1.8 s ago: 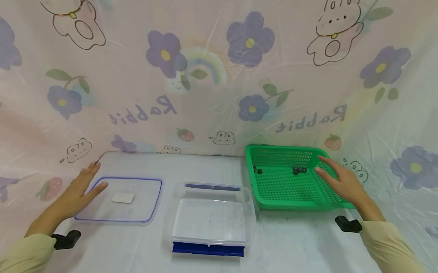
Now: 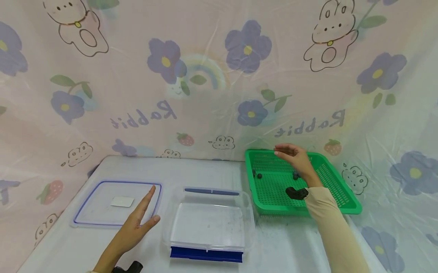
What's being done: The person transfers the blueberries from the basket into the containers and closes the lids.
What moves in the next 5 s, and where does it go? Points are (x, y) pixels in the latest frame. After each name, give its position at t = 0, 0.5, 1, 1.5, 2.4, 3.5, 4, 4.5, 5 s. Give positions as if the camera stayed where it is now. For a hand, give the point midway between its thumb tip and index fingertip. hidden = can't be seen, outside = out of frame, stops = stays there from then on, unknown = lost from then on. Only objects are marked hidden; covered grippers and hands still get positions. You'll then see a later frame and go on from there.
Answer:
dark blueberry: (259, 176) (259, 176) (259, 176) (259, 176) (259, 176) (259, 176) (259, 175) (259, 172) (261, 167)
left hand: (156, 204) (171, 212) (175, 216) (176, 220) (175, 222) (176, 225) stops
right hand: (280, 151) (275, 153) (269, 160) (267, 167) (266, 173) (262, 176) (262, 177) (262, 173) (264, 168)

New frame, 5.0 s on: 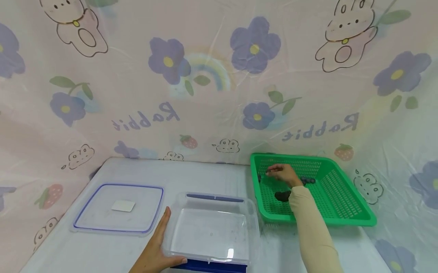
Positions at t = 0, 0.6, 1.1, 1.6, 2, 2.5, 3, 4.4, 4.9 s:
dark blueberry: (267, 172) (270, 167) (271, 165) (276, 166) (278, 167) (275, 170) (265, 176) (216, 196) (200, 197)
right hand: (271, 172) (273, 168) (276, 166) (280, 166) (282, 167) (280, 170) (270, 178) (218, 198) (201, 199)

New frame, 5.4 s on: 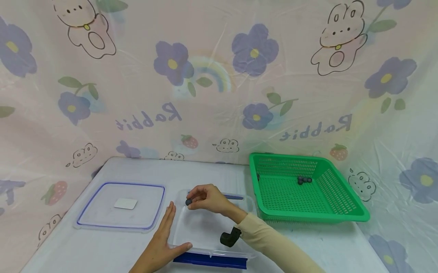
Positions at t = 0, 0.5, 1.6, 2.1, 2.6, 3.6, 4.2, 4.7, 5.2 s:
dark blueberry: (188, 202) (183, 211) (190, 219) stops
right hand: (189, 205) (184, 214) (191, 222) (190, 221) (190, 216) (197, 201) (210, 190) (231, 175) (250, 161)

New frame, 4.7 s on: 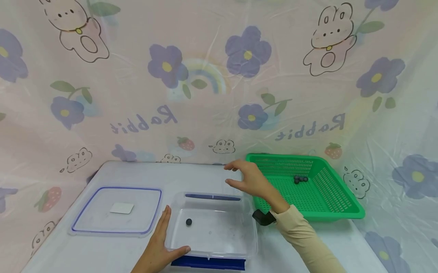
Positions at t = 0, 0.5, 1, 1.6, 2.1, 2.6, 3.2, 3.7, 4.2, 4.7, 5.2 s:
right hand: (227, 176) (246, 162) (261, 154) (263, 156) (261, 161) (259, 166) (259, 174) (258, 177) (258, 179) stops

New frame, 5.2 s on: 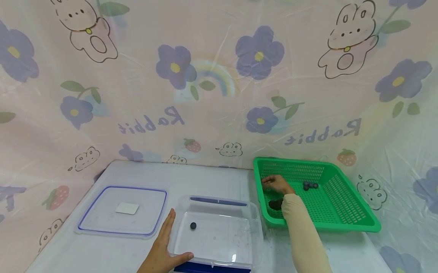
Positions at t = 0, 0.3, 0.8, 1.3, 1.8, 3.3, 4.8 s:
dark blueberry: hidden hidden (263, 180) (264, 176) (267, 174) (271, 169) (245, 182)
right hand: (265, 185) (265, 183) (265, 180) (268, 175) (268, 173) (274, 170) (248, 184)

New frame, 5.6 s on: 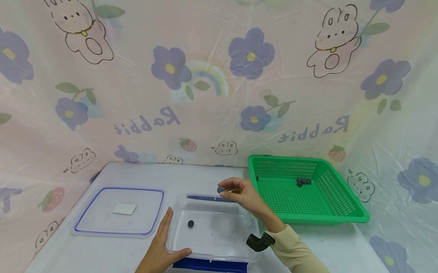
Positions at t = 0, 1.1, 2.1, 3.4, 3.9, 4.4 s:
dark blueberry: (220, 190) (198, 207) (198, 218) (199, 226) (193, 230) (193, 230)
right hand: (222, 192) (198, 209) (200, 223) (201, 230) (201, 229) (199, 226)

